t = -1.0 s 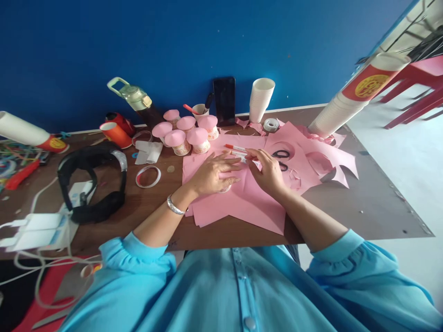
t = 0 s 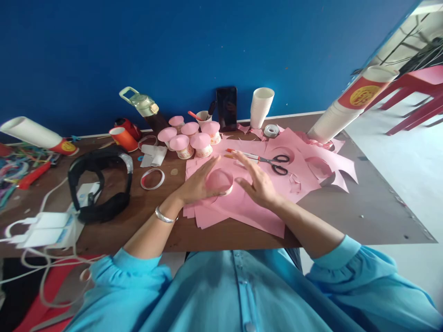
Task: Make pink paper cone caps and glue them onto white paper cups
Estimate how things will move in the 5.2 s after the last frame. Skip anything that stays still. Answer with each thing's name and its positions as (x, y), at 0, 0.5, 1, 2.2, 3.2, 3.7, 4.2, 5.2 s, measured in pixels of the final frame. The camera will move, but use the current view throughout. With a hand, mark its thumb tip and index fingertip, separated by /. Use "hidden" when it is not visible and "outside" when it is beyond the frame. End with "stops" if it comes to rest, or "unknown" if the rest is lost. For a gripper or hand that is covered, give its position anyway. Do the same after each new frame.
paper cup with pink cone cap: (219, 182) (221, 182) (220, 182) (176, 148) (160, 130) (153, 122) (161, 126) (166, 108)
left hand: (227, 193)/(222, 156) (228, 189)/(227, 161) (227, 192)/(224, 159) (189, 156)/(172, 140) unknown
right hand: (235, 180)/(235, 152) (224, 200)/(227, 164) (224, 195)/(225, 163) (234, 178)/(234, 159) (233, 187)/(225, 180) (231, 190)/(224, 184) stops

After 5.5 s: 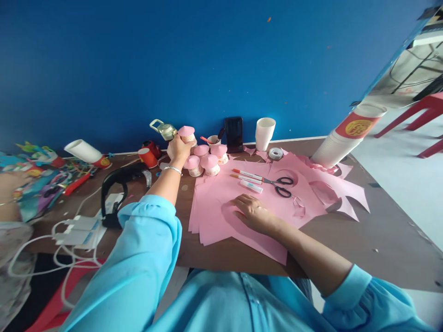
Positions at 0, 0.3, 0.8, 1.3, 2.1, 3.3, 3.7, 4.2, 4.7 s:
paper cup with pink cone cap: (187, 136) (188, 136) (187, 136) (189, 135) (188, 136) (178, 147) stops
left hand: (194, 142)/(184, 138) (194, 143)/(184, 137) (193, 143)/(179, 135) (194, 142)/(180, 134) (193, 143)/(180, 133) (183, 156)/(170, 145) (173, 162)/(168, 157) (225, 200)/(220, 206) (223, 199)/(219, 203)
right hand: (235, 211)/(229, 206) (234, 211)/(230, 206) (234, 212)/(230, 207) (234, 212)/(229, 207) (234, 213)/(229, 207) (235, 212)/(230, 208) (235, 213)/(230, 208) (235, 209)/(230, 204) (282, 170)/(276, 167)

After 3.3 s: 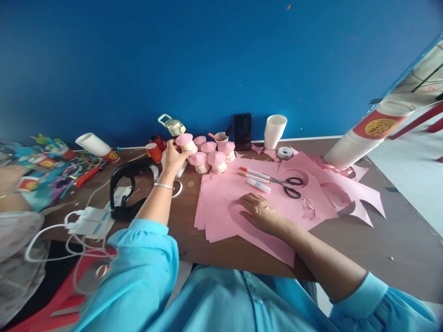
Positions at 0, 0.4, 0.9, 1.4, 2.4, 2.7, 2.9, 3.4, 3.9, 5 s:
thin tape ring: (174, 188) (174, 188) (174, 188) (174, 188) (174, 188) (174, 188) (174, 188) (175, 186) (248, 212) (243, 213)
pink paper sheet: (241, 214) (241, 214) (241, 214) (241, 214) (241, 214) (241, 214) (241, 214) (241, 214) (241, 214) (257, 208)
left hand: (190, 152)/(178, 141) (180, 158)/(175, 153) (232, 198)/(226, 203) (230, 196)/(225, 200) (263, 158)/(262, 146) (273, 141)/(267, 125) (250, 160)/(251, 151) (180, 193)/(180, 195) (239, 217)/(240, 214) (225, 186)/(219, 184)
right hand: (241, 211)/(236, 206) (241, 211)/(236, 206) (242, 207)/(236, 202) (292, 169)/(285, 167) (277, 127)/(274, 127) (275, 127)/(271, 127) (262, 154)/(260, 155) (252, 183)/(249, 182) (259, 200)/(257, 195) (276, 250)/(269, 249)

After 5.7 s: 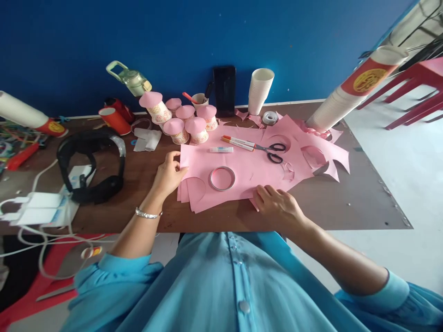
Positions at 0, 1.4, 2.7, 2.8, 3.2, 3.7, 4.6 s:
thin tape ring: (222, 178) (213, 185) (217, 186) stops
left hand: (187, 168)/(181, 156) (187, 169)/(185, 158) (186, 168)/(183, 157) (186, 168)/(183, 157) (190, 167)/(193, 163) (195, 171)/(199, 165) (195, 171)/(198, 165)
right hand: (265, 196)/(260, 199) (231, 193)/(228, 195) (234, 192)/(226, 188) (241, 190)/(234, 186) (239, 195)/(233, 195) (228, 194)/(224, 199) (226, 196)/(222, 200)

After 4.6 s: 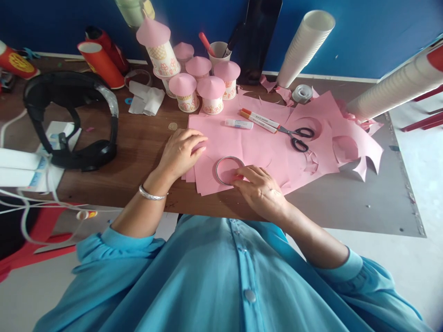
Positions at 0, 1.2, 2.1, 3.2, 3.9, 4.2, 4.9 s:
small white and blue glue tube: (239, 124) (239, 124) (239, 124) (236, 125) (279, 113) (251, 128) (238, 121)
left hand: (202, 147)/(207, 140) (202, 149)/(208, 142) (203, 147)/(209, 138) (227, 127)/(229, 121) (239, 128)/(236, 123) (243, 131)/(238, 124) (228, 122)/(229, 112)
right hand: (238, 181)/(232, 185) (239, 182)/(232, 185) (247, 178)/(241, 158) (248, 123)/(241, 123) (283, 116)/(279, 115) (262, 131)/(256, 125) (268, 125)/(262, 130)

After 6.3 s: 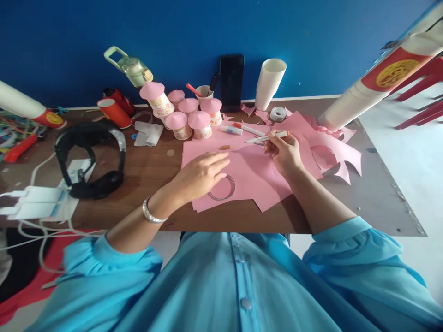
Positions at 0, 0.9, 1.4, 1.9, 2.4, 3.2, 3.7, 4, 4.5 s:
white marker with orange end: (267, 137) (259, 142) (246, 144) (188, 153) (184, 161) (209, 152) (240, 157) (256, 168) (259, 194)
left hand: (223, 172)/(232, 161) (236, 222)/(240, 186) (237, 233)/(237, 189) (239, 231)/(238, 189) (239, 230)/(239, 190) (235, 234)/(238, 187) (233, 229)/(240, 186) (233, 228)/(240, 186) (233, 232)/(238, 184)
right hand: (270, 132)/(269, 139) (264, 137)/(266, 140) (257, 142)/(260, 144) (205, 154)/(216, 159) (195, 165)/(206, 168) (217, 154)/(227, 159) (240, 160)/(243, 166) (250, 174)/(249, 177) (248, 203)/(245, 199)

